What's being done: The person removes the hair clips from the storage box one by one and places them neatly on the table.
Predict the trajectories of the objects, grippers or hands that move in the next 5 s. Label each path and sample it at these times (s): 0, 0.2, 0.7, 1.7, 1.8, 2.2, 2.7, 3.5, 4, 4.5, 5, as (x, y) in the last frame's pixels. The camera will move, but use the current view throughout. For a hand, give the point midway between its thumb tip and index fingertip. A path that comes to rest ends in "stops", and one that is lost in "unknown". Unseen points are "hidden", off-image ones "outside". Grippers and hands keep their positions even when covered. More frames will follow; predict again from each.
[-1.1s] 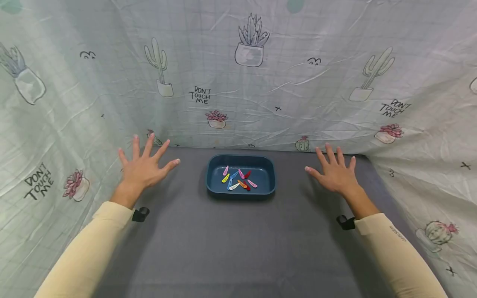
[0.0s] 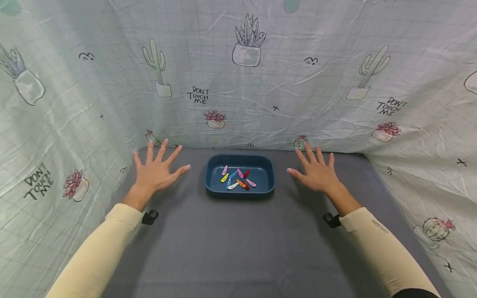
left hand: (181, 156) (183, 156) (189, 158) (196, 161) unknown

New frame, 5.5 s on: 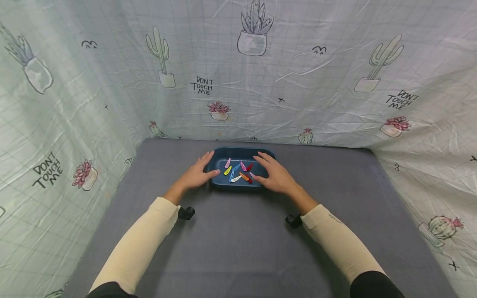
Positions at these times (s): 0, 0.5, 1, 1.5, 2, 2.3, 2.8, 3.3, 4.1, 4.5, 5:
right hand: (252, 167) (250, 169) (249, 172) (250, 173) (247, 176) stops

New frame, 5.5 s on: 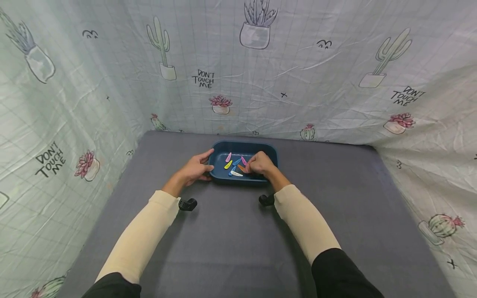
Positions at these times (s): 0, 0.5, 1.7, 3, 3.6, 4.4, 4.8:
orange hair clip: (242, 168) (243, 162) (254, 150) (271, 147) (277, 147) (285, 148) (289, 148)
right hand: (247, 171) (246, 165) (255, 153) (271, 149) (277, 149) (283, 150) (288, 151)

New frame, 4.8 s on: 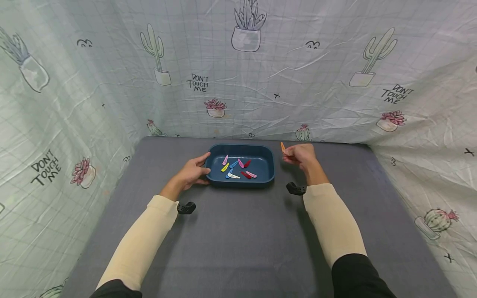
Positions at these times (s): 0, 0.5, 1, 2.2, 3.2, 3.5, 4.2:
orange hair clip: (283, 148) (284, 150) (286, 151) (287, 156) (286, 158) stops
right hand: (283, 151) (285, 153) (286, 155) (287, 158) (286, 161) stops

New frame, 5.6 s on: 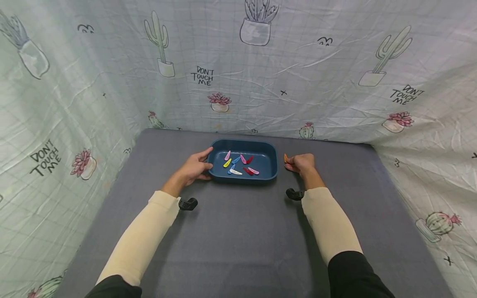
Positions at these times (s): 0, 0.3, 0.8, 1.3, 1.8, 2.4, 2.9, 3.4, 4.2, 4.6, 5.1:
right hand: (287, 160) (287, 161) (288, 160) (287, 160) (287, 160) (286, 160) (286, 160) (286, 160) (279, 156) (274, 156) (267, 158)

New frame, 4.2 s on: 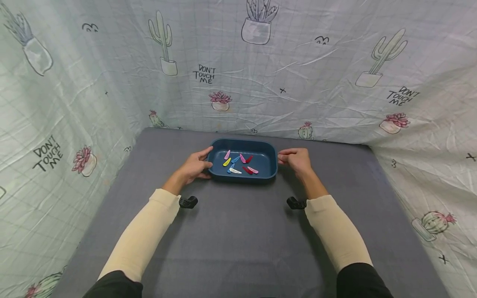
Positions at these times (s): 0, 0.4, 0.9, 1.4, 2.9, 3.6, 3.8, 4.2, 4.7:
right hand: (278, 155) (274, 156) (267, 157) (258, 159) (243, 163) (243, 160) stops

